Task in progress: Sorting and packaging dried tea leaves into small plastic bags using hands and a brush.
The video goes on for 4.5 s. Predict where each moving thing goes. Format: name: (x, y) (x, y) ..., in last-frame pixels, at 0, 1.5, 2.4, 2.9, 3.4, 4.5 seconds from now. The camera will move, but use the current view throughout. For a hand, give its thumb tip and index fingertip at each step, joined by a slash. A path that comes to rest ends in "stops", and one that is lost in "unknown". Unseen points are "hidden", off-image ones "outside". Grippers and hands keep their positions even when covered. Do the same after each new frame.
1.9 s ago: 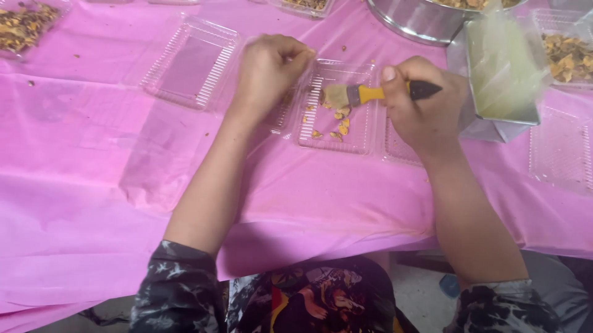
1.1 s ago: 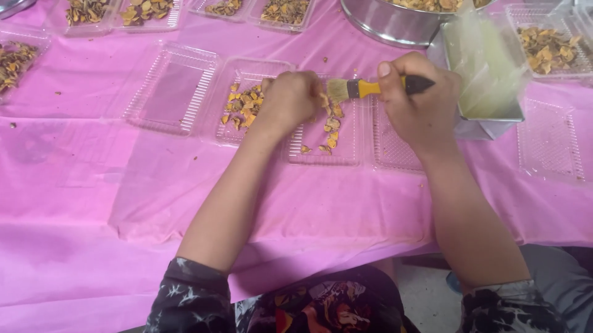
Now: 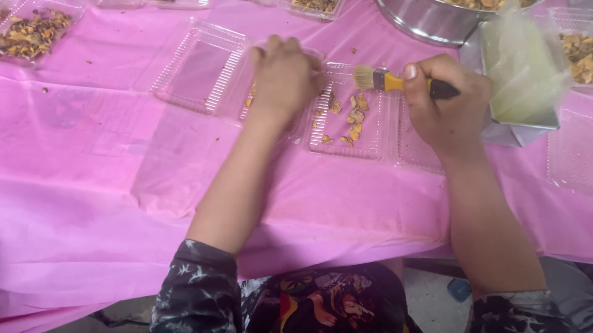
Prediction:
yellow and black brush: (400, 82) (388, 93) (419, 75) (412, 77) (393, 86) (404, 83)
left hand: (318, 73)/(319, 76) (326, 26)/(328, 23) (338, 58)/(341, 61) (338, 93)/(334, 97) (322, 81)/(326, 84) (329, 69)/(327, 79)
right hand: (413, 66)/(410, 81) (396, 75)/(394, 94) (441, 51)/(427, 77) (422, 52)/(417, 75) (400, 70)/(396, 83) (421, 69)/(413, 87)

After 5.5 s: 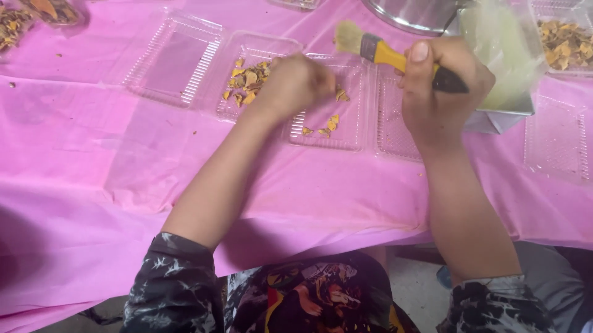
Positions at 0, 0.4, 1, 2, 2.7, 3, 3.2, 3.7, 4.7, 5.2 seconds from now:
yellow and black brush: (397, 59) (368, 82) (378, 70) (350, 86) (373, 68) (379, 62) (363, 74) (355, 79) (382, 69) (375, 71)
left hand: (325, 84)/(310, 94) (315, 47)/(327, 52) (338, 134)/(337, 127) (302, 46)/(298, 56) (301, 115)/(303, 124) (316, 92)/(302, 99) (310, 64)/(323, 58) (301, 47)/(309, 46) (324, 50)/(319, 48) (285, 81)/(304, 64)
right hand: (425, 44)/(411, 73) (376, 65)/(377, 87) (390, 49)/(388, 69) (353, 72)/(352, 94) (379, 52)/(379, 70) (391, 45)/(391, 60) (374, 62)/(373, 80) (367, 63)/(365, 83) (401, 49)/(397, 64) (388, 53)/(387, 73)

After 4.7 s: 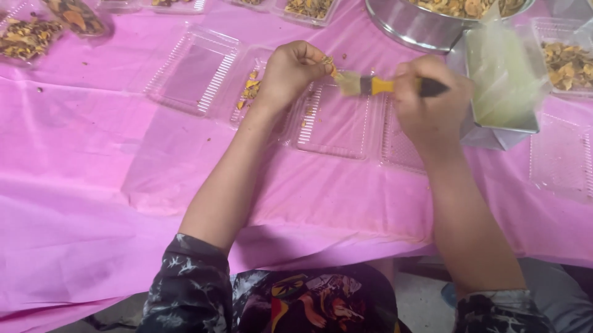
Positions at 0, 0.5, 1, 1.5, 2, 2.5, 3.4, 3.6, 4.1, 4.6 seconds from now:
yellow and black brush: (387, 86) (380, 87) (386, 87) (375, 74) (381, 85) (383, 86) (385, 89) (384, 90) (391, 72) (371, 91)
left hand: (332, 66)/(328, 64) (294, 95)/(313, 79) (305, 100)/(308, 94) (313, 55)/(314, 52) (296, 80)/(300, 91) (304, 87)/(308, 92) (306, 117)/(305, 114) (301, 120)/(303, 115) (307, 80)/(314, 77) (272, 54)/(274, 53)
right hand: (406, 67)/(402, 81) (393, 71)/(392, 89) (399, 70)/(399, 89) (402, 79)/(380, 100) (395, 68)/(390, 83) (393, 68)/(390, 83) (392, 68)/(390, 88) (389, 68)/(389, 89) (426, 66)/(406, 74) (383, 79)/(376, 91)

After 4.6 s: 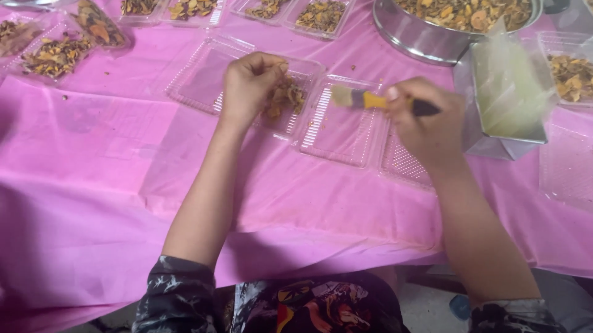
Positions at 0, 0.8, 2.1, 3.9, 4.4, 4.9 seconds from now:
yellow and black brush: (381, 102) (365, 152) (269, 46) (548, 115) (515, 152) (512, 163)
clear plastic clamshell box: (382, 128) (382, 130) (262, 28) (198, 87) stops
clear clamshell box with dried leaves: (249, 85) (245, 96) (321, 146) (332, 151) stops
left hand: (285, 65)/(287, 65) (258, 148)/(262, 141) (374, 221)/(379, 210) (217, 138)/(226, 132) (220, 121)/(213, 132) (213, 130)/(218, 134)
right hand: (393, 90)/(386, 102) (356, 196)/(364, 178) (268, 77)/(248, 70) (563, 179)/(560, 174) (508, 206)/(500, 187) (513, 221)/(500, 201)

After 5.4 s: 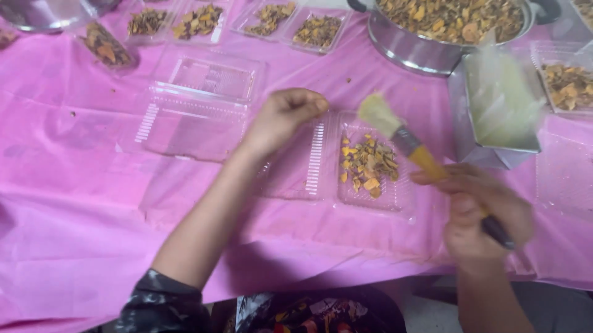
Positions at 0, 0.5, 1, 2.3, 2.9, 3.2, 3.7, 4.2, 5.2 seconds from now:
yellow and black brush: (428, 163) (312, 112) (276, 105) (209, 112) (241, 115) stops
clear plastic clamshell box: (202, 100) (202, 100) (202, 100) (193, 99) (170, 79) (161, 76) (165, 85) stops
small clear plastic bag: hidden hidden hidden hidden (478, 68) (499, 62) (394, 58) (356, 96) (344, 100)
left hand: (324, 105)/(329, 105) (242, 92)/(245, 89) (181, 88)/(179, 93) (212, 173)/(216, 153) (184, 130)/(176, 137) (172, 126)/(164, 130) (339, 44)/(321, 18) (368, 150)/(347, 56) (347, 137)/(337, 84)
right hand: (462, 206)/(438, 186) (338, 152)/(315, 132) (282, 123)/(271, 108) (209, 135)/(202, 85) (482, 90)/(489, 92) (491, 88)/(513, 79) (451, 40)/(451, 36) (392, 48)/(373, 69) (380, 132)/(372, 112)

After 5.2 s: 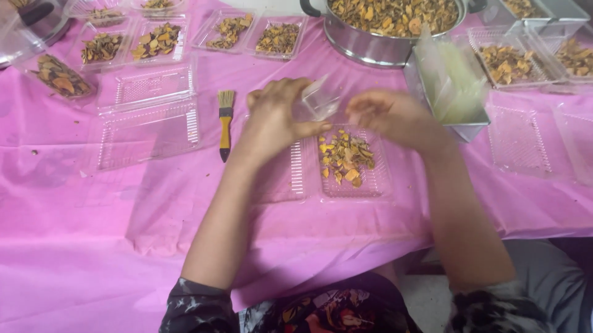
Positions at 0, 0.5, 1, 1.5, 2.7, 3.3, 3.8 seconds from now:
small clear plastic bag: (320, 100) (325, 141) (338, 129) (337, 130) (338, 135) (336, 130) (329, 119)
handful of dried orange leaves: (353, 151) (352, 145) (362, 123) (352, 132) (341, 136) (335, 133) (328, 126)
left hand: (328, 133)/(311, 86) (328, 170)/(322, 125) (342, 159)/(328, 110) (338, 156)/(329, 110) (342, 157)/(321, 117) (331, 152)/(325, 108) (335, 146)/(318, 99)
right hand: (357, 125)/(347, 108) (360, 148)/(351, 135) (363, 122)/(370, 109) (356, 129)/(354, 112) (350, 139)/(343, 111) (356, 127)/(356, 120) (357, 109)/(358, 99)

